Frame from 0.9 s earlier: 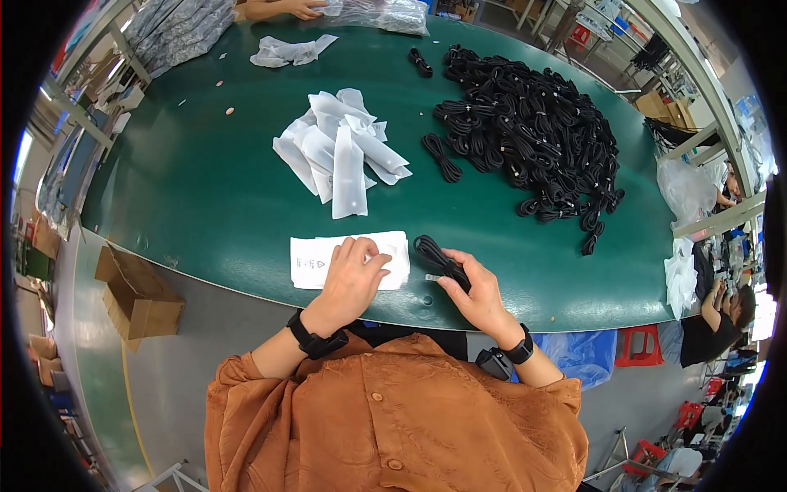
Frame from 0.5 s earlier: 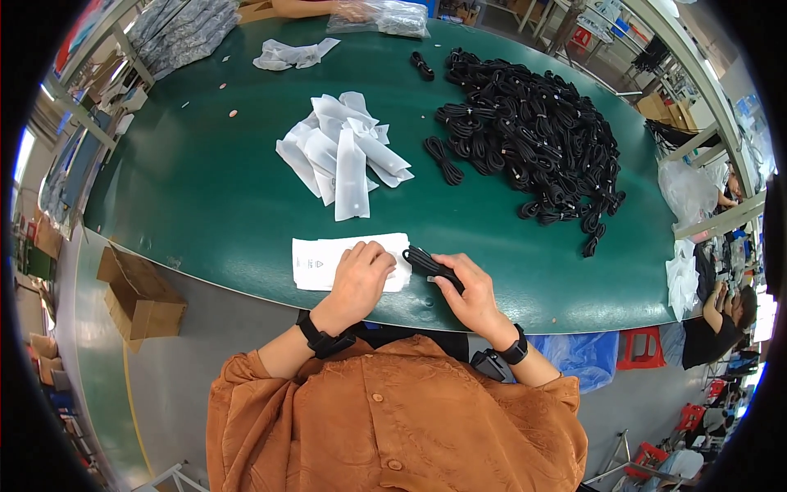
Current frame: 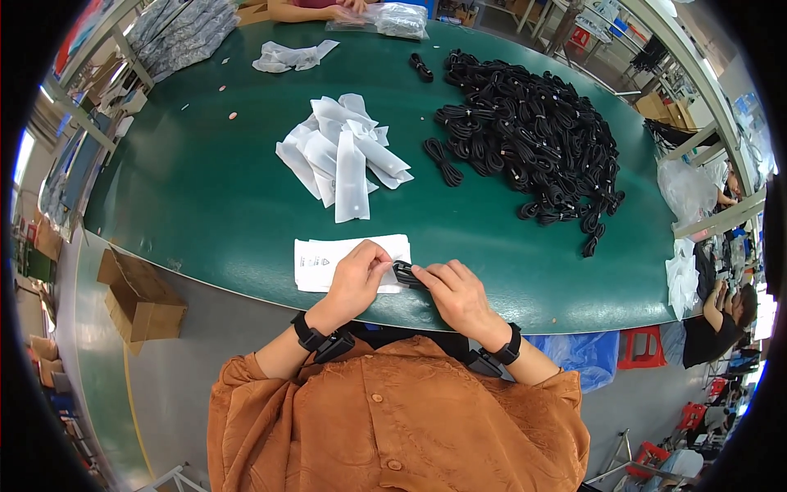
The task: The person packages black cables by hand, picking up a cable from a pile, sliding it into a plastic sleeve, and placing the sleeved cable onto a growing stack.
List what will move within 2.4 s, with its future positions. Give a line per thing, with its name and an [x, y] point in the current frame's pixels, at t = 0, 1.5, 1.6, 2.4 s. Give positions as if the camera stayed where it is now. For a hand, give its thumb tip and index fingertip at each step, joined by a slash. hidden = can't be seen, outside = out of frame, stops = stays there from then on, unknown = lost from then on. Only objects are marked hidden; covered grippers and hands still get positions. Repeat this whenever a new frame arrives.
white plastic sleeve: [349, 261] [373, 157] stops
coiled black cable: [443, 162] [443, 196] [441, 202] [434, 281]
left hand: [387, 266]/[385, 262] [388, 274]/[388, 265] [388, 272]/[387, 264] [398, 285]/[400, 280]
right hand: [433, 287]/[420, 266] [445, 208]/[448, 191] [444, 215]/[446, 197] [433, 282]/[425, 278]

